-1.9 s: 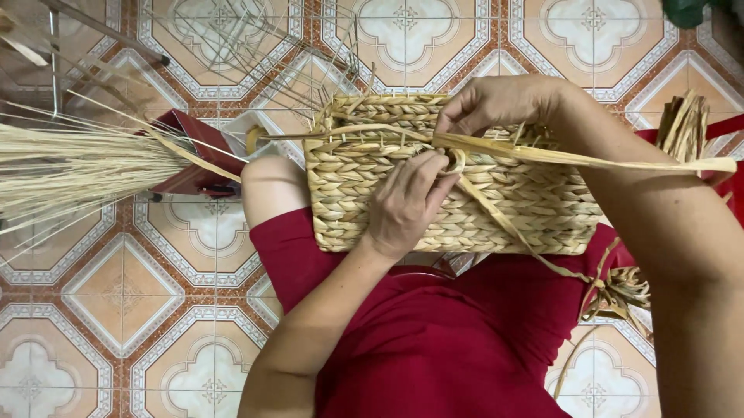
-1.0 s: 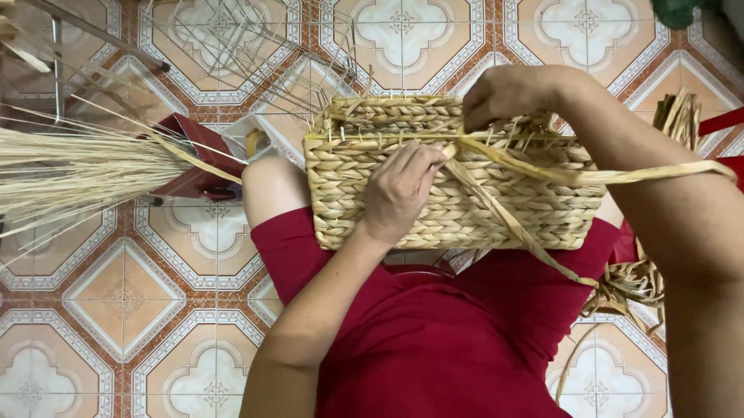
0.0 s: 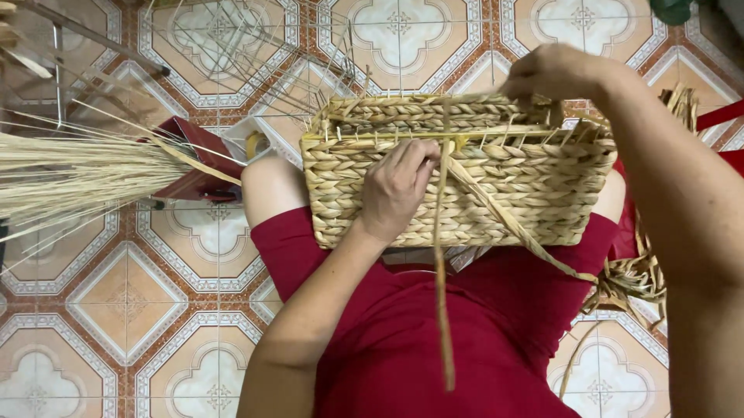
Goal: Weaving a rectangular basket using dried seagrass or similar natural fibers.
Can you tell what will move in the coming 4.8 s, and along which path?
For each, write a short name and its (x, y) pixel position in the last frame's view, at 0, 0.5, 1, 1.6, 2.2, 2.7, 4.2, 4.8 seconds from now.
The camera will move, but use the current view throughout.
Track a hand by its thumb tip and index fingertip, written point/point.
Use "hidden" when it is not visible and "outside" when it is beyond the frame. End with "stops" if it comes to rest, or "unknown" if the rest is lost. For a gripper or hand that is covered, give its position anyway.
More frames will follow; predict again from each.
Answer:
rectangular woven basket: (456, 180) (457, 181) (457, 180) (457, 180) (447, 181) (445, 180) (434, 178) (446, 179)
dried seagrass strand: (511, 125) (536, 119) (537, 120) (510, 118) (472, 139) (492, 129) (517, 129) (423, 126)
dried seagrass strand: (506, 217) (507, 220) (507, 220) (504, 216) (510, 209) (509, 218) (498, 205) (484, 195)
left hand: (433, 157)/(432, 152) (431, 159)/(429, 155) (427, 158)/(429, 155) (427, 170)/(444, 99) (429, 151)/(426, 136) (482, 132)/(480, 123) (464, 148)/(459, 132) (408, 155)/(418, 138)
right hand: (511, 90)/(514, 95) (547, 76)/(550, 88) (592, 84)/(593, 80) (505, 91)/(483, 74) (491, 139)/(472, 142) (485, 119)/(473, 128) (575, 119)/(569, 116) (536, 159)/(534, 153)

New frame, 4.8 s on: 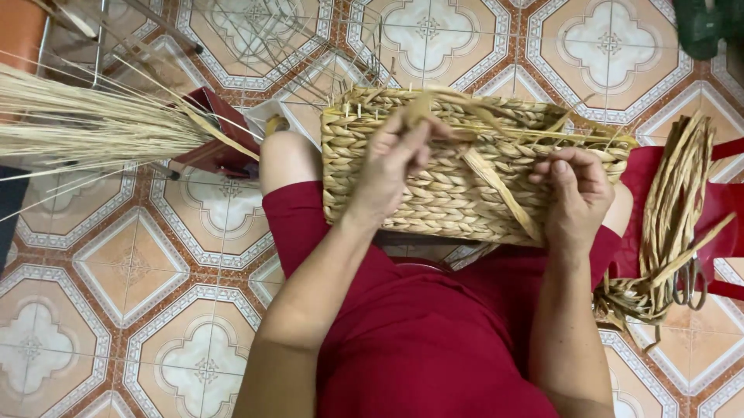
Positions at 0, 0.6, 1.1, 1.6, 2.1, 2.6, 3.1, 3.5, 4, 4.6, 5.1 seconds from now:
dried seagrass strand: (453, 110) (380, 101) (623, 183) (567, 186) (577, 202) (509, 159) (509, 162) (509, 152) (538, 223) (578, 107) (565, 153)
dried seagrass strand: (502, 192) (479, 169) (507, 208) (507, 208) (517, 211) (489, 171) (585, 124) (565, 166) (558, 146) (499, 162) (523, 220)
left hand: (436, 137)/(447, 123) (328, 49)/outside outside (425, 111)/(429, 103) (485, 147)/(490, 136) (477, 158)/(494, 146) (484, 135)/(490, 123) (501, 132)/(498, 126) (496, 139)/(504, 128) (486, 130)/(492, 117) (497, 140)/(507, 135)
right hand: (559, 160)/(558, 155) (496, 178)/(503, 150) (567, 149)/(561, 148) outside outside/(737, 254) (507, 189)/(517, 179) (511, 145)/(520, 131) (505, 161)/(510, 143) (600, 152)/(620, 147) (516, 168)/(521, 148) (547, 169)/(568, 134)

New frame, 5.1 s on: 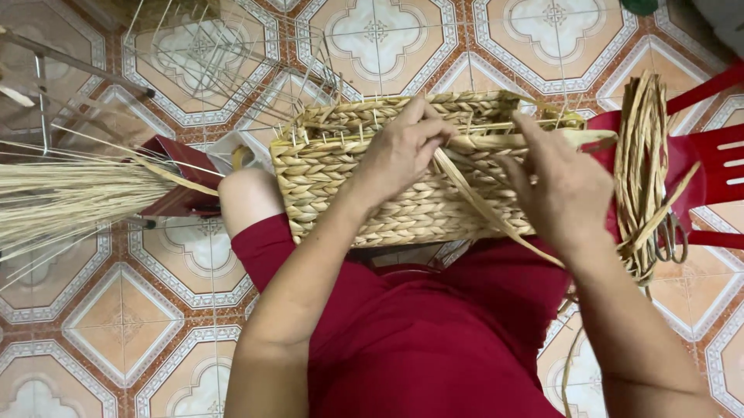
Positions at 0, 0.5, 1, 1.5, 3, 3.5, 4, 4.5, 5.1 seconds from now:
dried seagrass strand: (511, 142) (530, 154) (525, 155) (521, 140) (515, 174) (516, 164) (524, 142) (529, 143) (558, 152)
dried seagrass strand: (488, 211) (495, 215) (456, 175) (538, 89) (554, 151) (508, 148) (491, 158) (518, 171) (532, 170)
left hand: (445, 140)/(454, 132) (443, 134)/(448, 131) (446, 137)/(452, 136) (451, 133)/(445, 130) (463, 138)/(463, 128) (481, 153)/(479, 145) (458, 131)/(465, 124) (481, 148)/(493, 140) (470, 140)/(475, 121)
right hand: (497, 160)/(509, 123) (614, 166)/(607, 168) (471, 204)/(483, 182) (488, 158)/(488, 144) (634, 160)/(645, 151) (535, 155)/(540, 149) (483, 142)/(479, 128) (557, 154)/(574, 139) (648, 165)/(641, 167)

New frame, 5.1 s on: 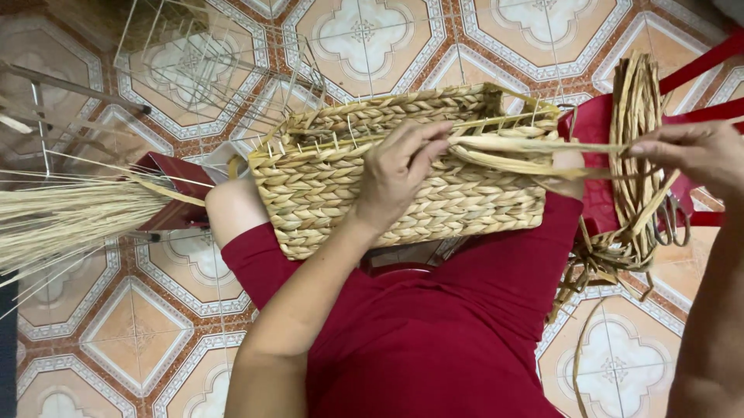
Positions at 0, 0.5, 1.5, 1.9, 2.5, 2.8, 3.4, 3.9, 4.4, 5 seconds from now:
dried seagrass strand: (541, 145) (533, 142) (492, 145) (478, 148) (506, 147) (507, 140) (509, 143) (487, 154) (514, 197) (527, 193)
dried seagrass strand: (511, 166) (504, 165) (553, 97) (561, 145) (499, 175) (507, 175) (510, 162) (540, 137) (518, 141) (529, 140)
left hand: (445, 142)/(448, 123) (454, 132)/(455, 127) (458, 130)/(451, 128) (470, 136)/(465, 132) (470, 128)/(474, 124) (470, 144)/(471, 125) (484, 153)/(484, 140) (471, 133)/(474, 127) (482, 142)/(487, 137) (477, 125)/(481, 105)
right hand: (637, 151)/(631, 153) (720, 127)/(709, 129) (495, 161)/(491, 143) (470, 159)/(473, 154) (535, 161)/(552, 159) (545, 152)/(559, 154) (530, 159)/(536, 152) (497, 142)/(497, 133) (541, 149)/(558, 130) (564, 151)/(582, 140)

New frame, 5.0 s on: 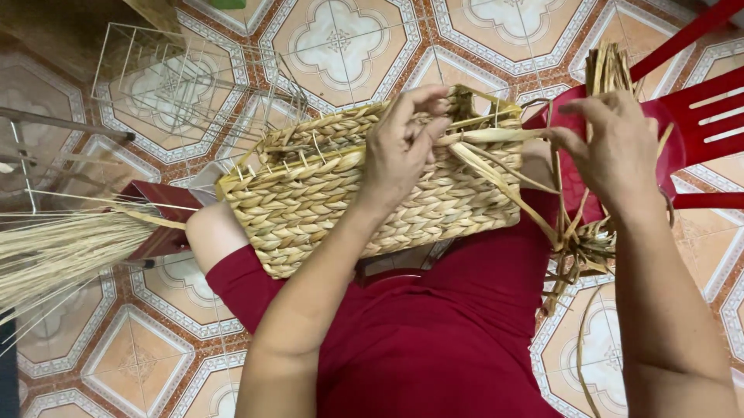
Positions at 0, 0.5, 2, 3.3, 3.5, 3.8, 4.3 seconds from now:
dried seagrass strand: (506, 189) (492, 148) (503, 127) (500, 143) (500, 152) (525, 189) (531, 183)
dried seagrass strand: (506, 136) (492, 138) (514, 162) (531, 108) (542, 115) (519, 132) (511, 127)
left hand: (450, 127)/(453, 106) (481, 148)/(478, 131) (483, 138)/(480, 132) (485, 129)/(480, 122) (496, 128)/(489, 122) (498, 137)/(502, 130) (483, 129)/(486, 108)
right hand: (543, 144)/(560, 131) (509, 155)/(514, 140) (519, 132)/(534, 125) (504, 128)/(502, 114) (508, 144)/(511, 139) (531, 137)/(539, 120) (534, 127)/(529, 132)

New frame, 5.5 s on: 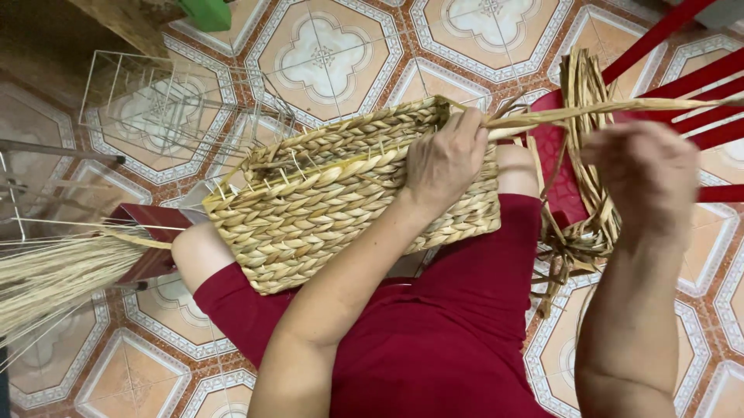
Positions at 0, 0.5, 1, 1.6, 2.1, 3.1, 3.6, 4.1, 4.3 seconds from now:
dried seagrass strand: (570, 113) (520, 95) (520, 116) (506, 98) (514, 106) (518, 119) (534, 141) (558, 156) (521, 141)
dried seagrass strand: (511, 132) (486, 132) (541, 201) (493, 136) (497, 139) (490, 130) (504, 107) (501, 115) (524, 107)
left hand: (485, 128)/(476, 123) (482, 149)/(480, 140) (485, 150)/(476, 138) (481, 148)/(468, 129) (481, 149)/(472, 131) (459, 135)/(448, 125) (439, 129)/(453, 117) stops
right hand: (622, 137)/(602, 134) (491, 117)/(509, 107) (504, 129)/(497, 121) (490, 117)/(483, 115) (487, 123)/(481, 116) (503, 105)/(505, 108) (523, 99)/(525, 103) (501, 105)/(496, 99) (563, 87)/(547, 92)

